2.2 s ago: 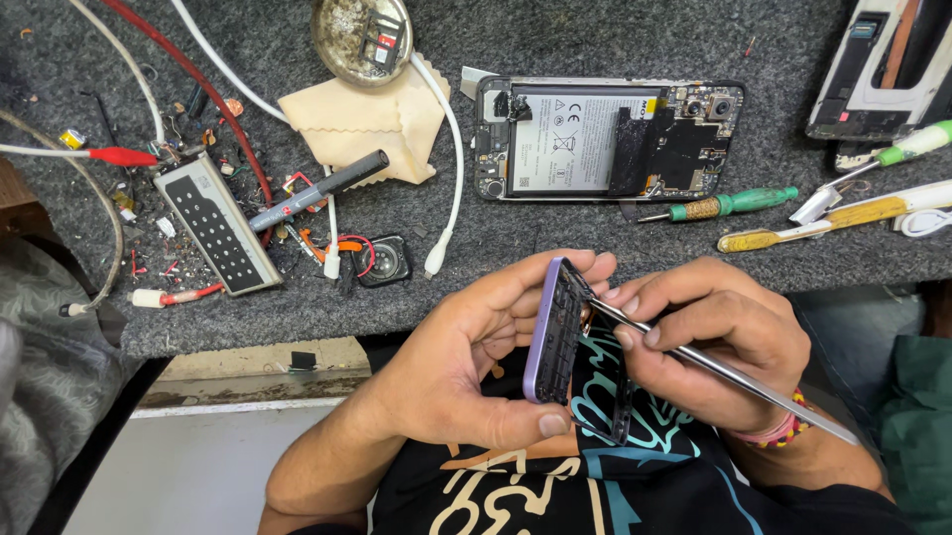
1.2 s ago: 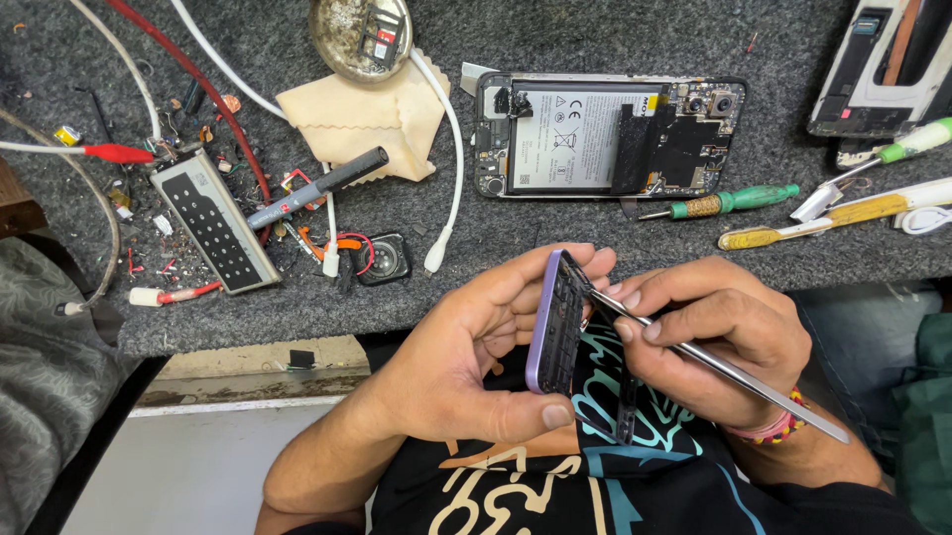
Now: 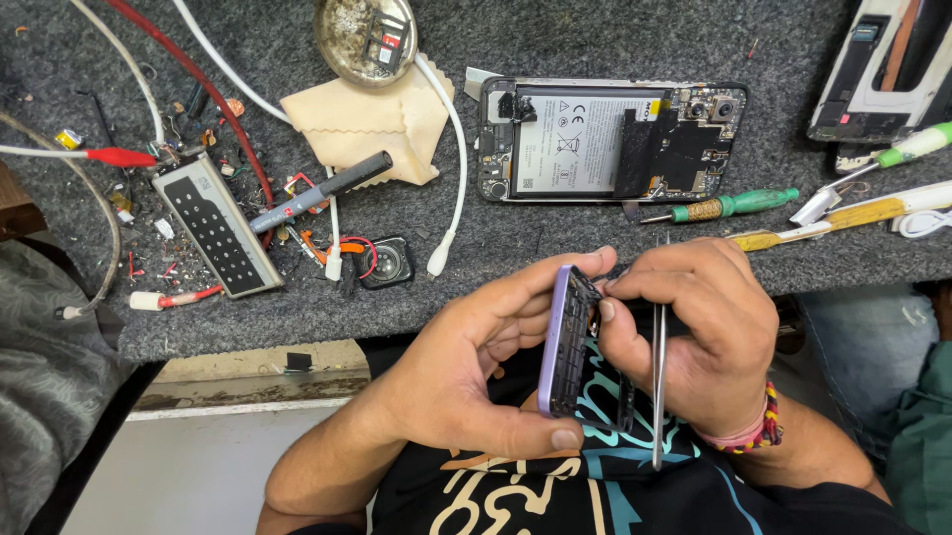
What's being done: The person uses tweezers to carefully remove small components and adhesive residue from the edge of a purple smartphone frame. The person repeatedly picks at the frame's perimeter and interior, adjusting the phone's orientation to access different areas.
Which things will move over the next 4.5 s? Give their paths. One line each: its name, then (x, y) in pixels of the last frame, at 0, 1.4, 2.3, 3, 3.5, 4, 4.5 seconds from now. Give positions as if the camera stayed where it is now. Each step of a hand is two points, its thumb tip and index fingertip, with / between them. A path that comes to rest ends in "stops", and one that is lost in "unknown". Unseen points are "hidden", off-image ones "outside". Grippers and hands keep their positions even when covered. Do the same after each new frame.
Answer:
metal tweezers: (659, 354) (657, 364) (660, 362) (677, 365) (687, 366) (678, 364) (719, 380)
right hand: (606, 300)/(618, 285) (602, 303)/(613, 291) (599, 302)/(601, 283) (602, 311)/(603, 288) (607, 315)/(604, 293) (604, 316)/(603, 290) (635, 342)/(673, 343)

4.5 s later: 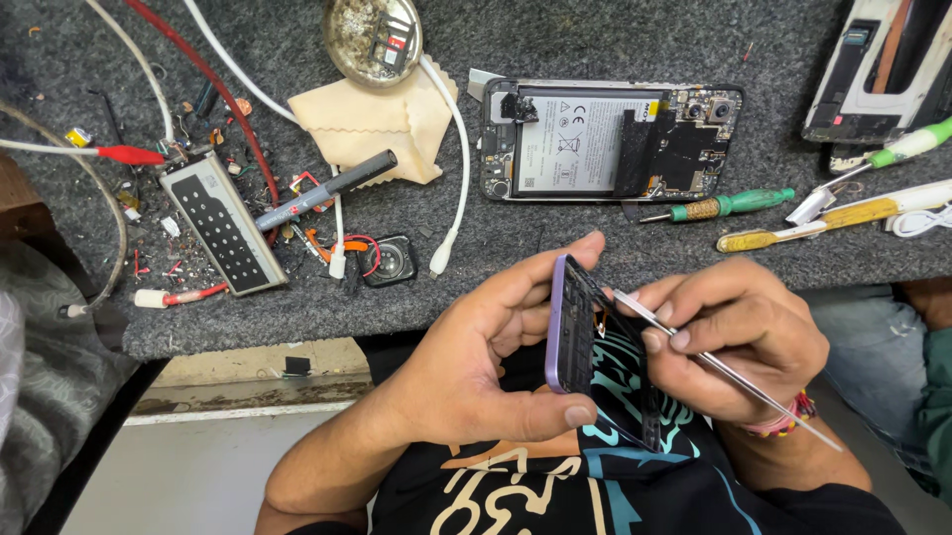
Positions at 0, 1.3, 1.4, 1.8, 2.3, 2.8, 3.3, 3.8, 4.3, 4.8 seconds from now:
left hand: (581, 413)/(584, 244) (580, 426)/(591, 248) (584, 426)/(594, 247) (581, 425)/(589, 250) (581, 425)/(589, 250) (582, 431)/(584, 254) (583, 433)/(585, 250) (582, 419)/(580, 232) (581, 403)/(582, 237) (579, 405)/(580, 237)
right hand: (643, 333)/(680, 334) (642, 325)/(683, 334) (647, 323)/(683, 331) (643, 321)/(684, 333) (640, 323)/(682, 335) (642, 321)/(684, 333) (637, 323)/(679, 334) (653, 338)/(696, 351) (643, 339)/(687, 353) (649, 337)/(686, 350)

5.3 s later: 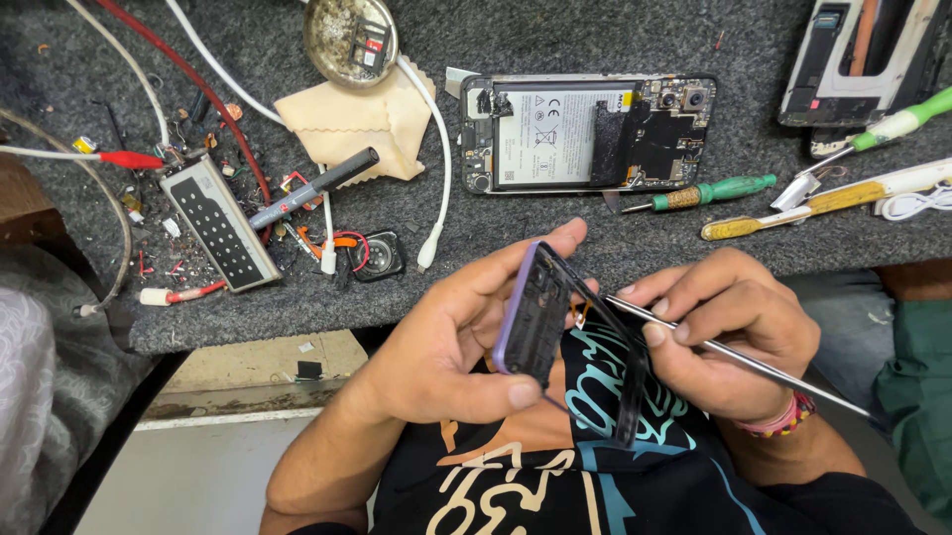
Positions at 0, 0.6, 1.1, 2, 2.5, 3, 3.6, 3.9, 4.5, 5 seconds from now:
purple smartphone frame: (570, 340) (569, 366) (564, 354) (568, 377) (520, 378) (502, 369) (509, 391) (497, 392) (495, 386) (448, 352)
metal tweezers: (736, 358) (742, 374) (650, 382) (843, 366) outside (892, 272) (702, 268) (631, 345) (630, 353) (659, 317)
left hand: (531, 392)/(557, 243) (488, 373)/(560, 239) (515, 392)/(563, 236) (488, 370)/(557, 228) (456, 311)/(563, 225) (459, 252)/(572, 210) (502, 282)/(582, 239) (490, 279)/(580, 264) (480, 267)/(579, 266) (360, 220)/(515, 205)
right hand: (645, 319)/(683, 332) (655, 323)/(674, 322) (579, 325)/(597, 302) (813, 310)/(759, 244) outside unknown

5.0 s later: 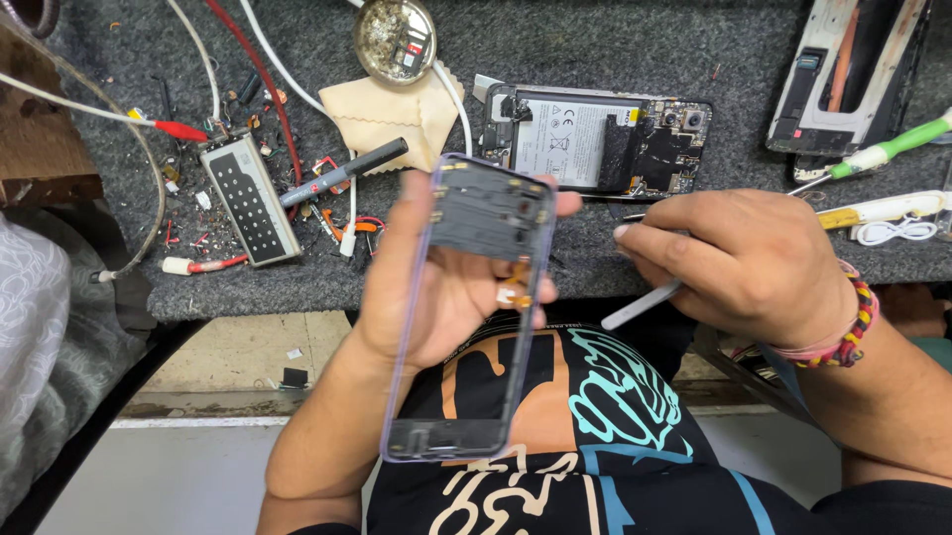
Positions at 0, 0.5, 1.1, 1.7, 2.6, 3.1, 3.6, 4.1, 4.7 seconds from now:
purple smartphone frame: (470, 309) (427, 323) (466, 348) (461, 353) (455, 354) (464, 355) (473, 358) (480, 362) (483, 363)
metal tweezers: (662, 293) (602, 274) (655, 267) (593, 296) (586, 320) (715, 260) (669, 280) (671, 281) (678, 279)
left hand: (406, 177)/(539, 182) (347, 203)/(489, 186) (459, 251)/(535, 210) (463, 242)/(545, 224) (462, 235)/(542, 224) (474, 242)/(545, 217) (504, 262)/(548, 216) (514, 278)/(550, 221) (518, 286)/(552, 223)
right hand: (638, 250)/(625, 234) (582, 298)/(563, 263) (596, 280)/(588, 255) (579, 274)/(541, 269) (568, 292)/(528, 278) (624, 271)/(635, 272) (584, 292)/(612, 288) (583, 292)/(616, 291) (589, 281)/(623, 283)

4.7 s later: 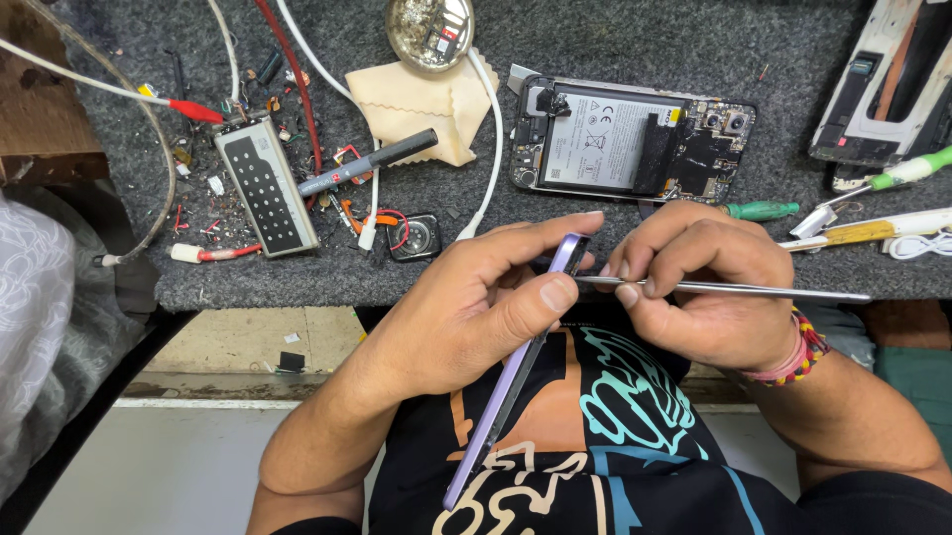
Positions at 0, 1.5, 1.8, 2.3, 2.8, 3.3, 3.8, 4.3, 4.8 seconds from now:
metal tweezers: (721, 288) (725, 295) (724, 299) (712, 325) (717, 312) (717, 310) (716, 311) (695, 337) (700, 336)
right hand: (624, 285)/(661, 289) (621, 280)/(659, 291) (621, 283)/(662, 293) (614, 300)/(656, 308) (616, 291)/(656, 301) (614, 290)/(655, 300) (615, 289)/(655, 297) (602, 313)/(640, 319) (605, 308)/(644, 318)

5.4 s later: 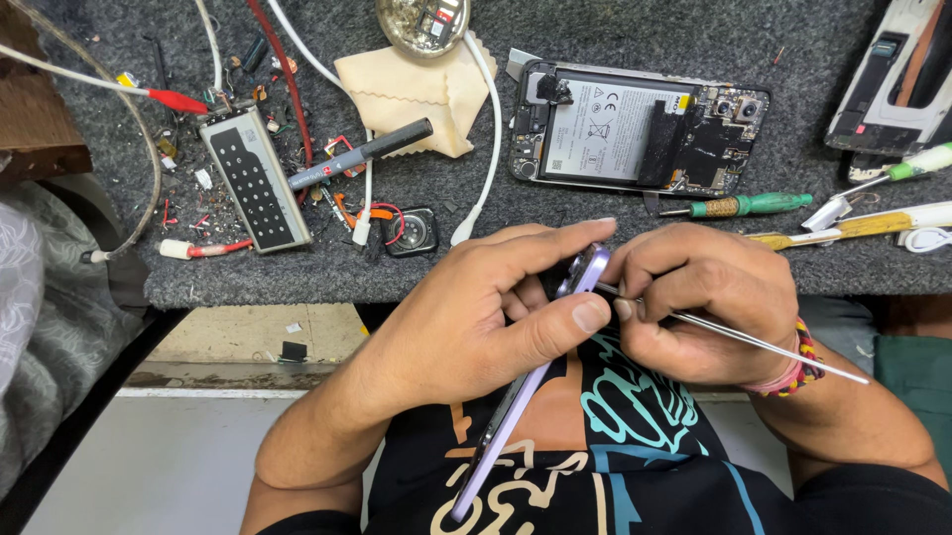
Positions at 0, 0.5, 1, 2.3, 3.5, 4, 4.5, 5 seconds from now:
purple smartphone frame: (524, 379) (526, 378) (525, 376) (531, 369) (597, 338) stops
metal tweezers: (730, 333) (737, 323) (751, 308) (650, 320) (697, 258) (696, 243) (765, 240) (758, 324)
left hand: (595, 317)/(605, 229) (600, 318)/(605, 231) (596, 313)/(601, 226) (569, 272)/(599, 213) (589, 410)/(577, 236) (581, 396)/(580, 230) (563, 350)/(568, 202) (567, 361)/(564, 207)
right hand: (612, 300)/(654, 306) (613, 297)/(656, 301) (635, 286)/(675, 290) (650, 334)/(652, 302) (616, 283)/(621, 273) (631, 270)/(633, 260) (754, 242)/(735, 244) (652, 304)/(698, 301)

